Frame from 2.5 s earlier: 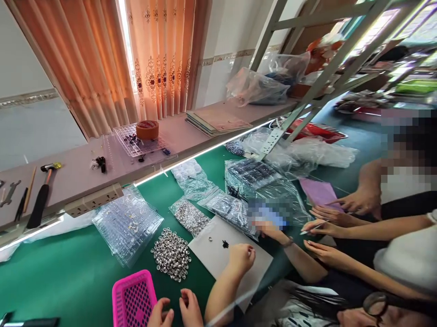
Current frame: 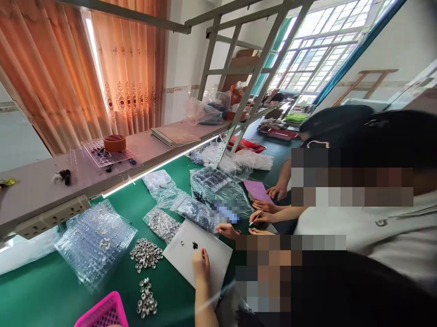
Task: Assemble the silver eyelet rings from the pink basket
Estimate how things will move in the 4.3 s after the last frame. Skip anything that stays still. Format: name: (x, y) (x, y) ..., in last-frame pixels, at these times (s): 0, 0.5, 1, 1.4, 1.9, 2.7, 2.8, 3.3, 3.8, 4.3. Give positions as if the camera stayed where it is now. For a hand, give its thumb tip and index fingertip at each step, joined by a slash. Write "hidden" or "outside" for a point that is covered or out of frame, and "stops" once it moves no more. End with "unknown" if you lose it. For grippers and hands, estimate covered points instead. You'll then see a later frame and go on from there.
right hand: (176, 261)/(170, 259) (177, 256)/(175, 251) unknown

